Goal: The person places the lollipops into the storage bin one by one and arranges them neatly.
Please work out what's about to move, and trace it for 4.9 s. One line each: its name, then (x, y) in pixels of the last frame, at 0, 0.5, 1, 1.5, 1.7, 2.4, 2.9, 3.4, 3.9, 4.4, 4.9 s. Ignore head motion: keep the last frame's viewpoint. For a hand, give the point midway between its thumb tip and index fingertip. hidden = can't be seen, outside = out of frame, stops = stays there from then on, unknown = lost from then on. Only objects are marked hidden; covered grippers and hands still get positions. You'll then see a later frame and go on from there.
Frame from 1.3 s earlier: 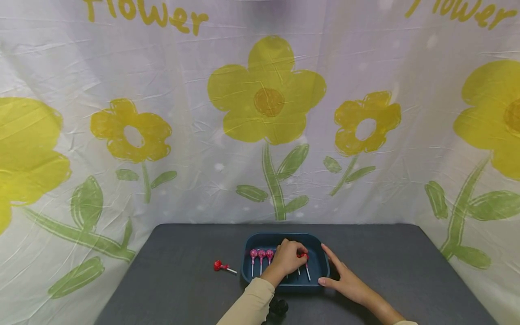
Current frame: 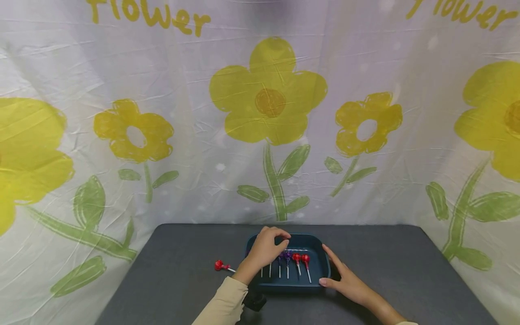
red lollipop: (223, 266) (223, 266) (223, 266) (223, 266) (224, 266) (225, 266) (226, 260) (225, 251) (231, 243) (240, 239) (254, 239)
left hand: (284, 239) (249, 231) (223, 240) (217, 258) (216, 261) (217, 263) (218, 257) (217, 246) (222, 238) (233, 235) (247, 234)

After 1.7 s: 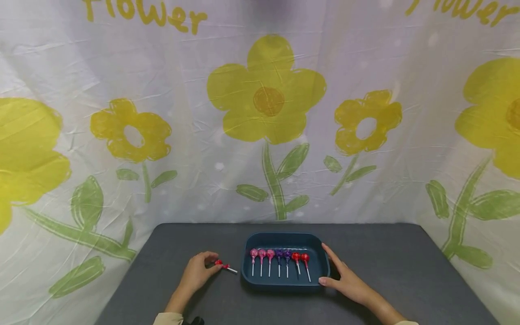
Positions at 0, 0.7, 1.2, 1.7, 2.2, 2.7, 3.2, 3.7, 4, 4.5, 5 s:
red lollipop: (223, 265) (224, 266) (225, 260) (224, 251) (229, 243) (239, 239) (253, 239) (266, 240) (273, 241) (284, 245) (297, 250)
left hand: (216, 261) (217, 262) (217, 257) (216, 246) (221, 237) (232, 234) (246, 233) (259, 233) (266, 234) (279, 237) (292, 241)

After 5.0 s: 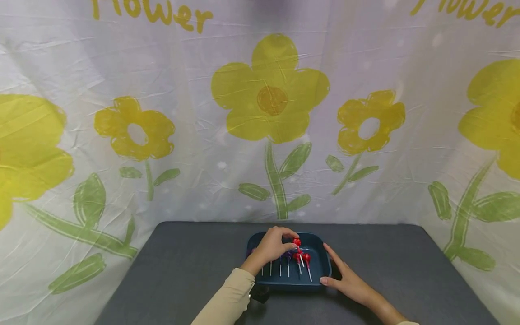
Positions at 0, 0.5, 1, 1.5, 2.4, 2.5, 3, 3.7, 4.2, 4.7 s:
red lollipop: (299, 249) (307, 252) (312, 257) (315, 260) (316, 266) (316, 265) (317, 266) (316, 263) stops
left hand: (294, 241) (302, 244) (307, 248) (310, 251) (309, 254) (310, 254) (312, 257) (310, 255) stops

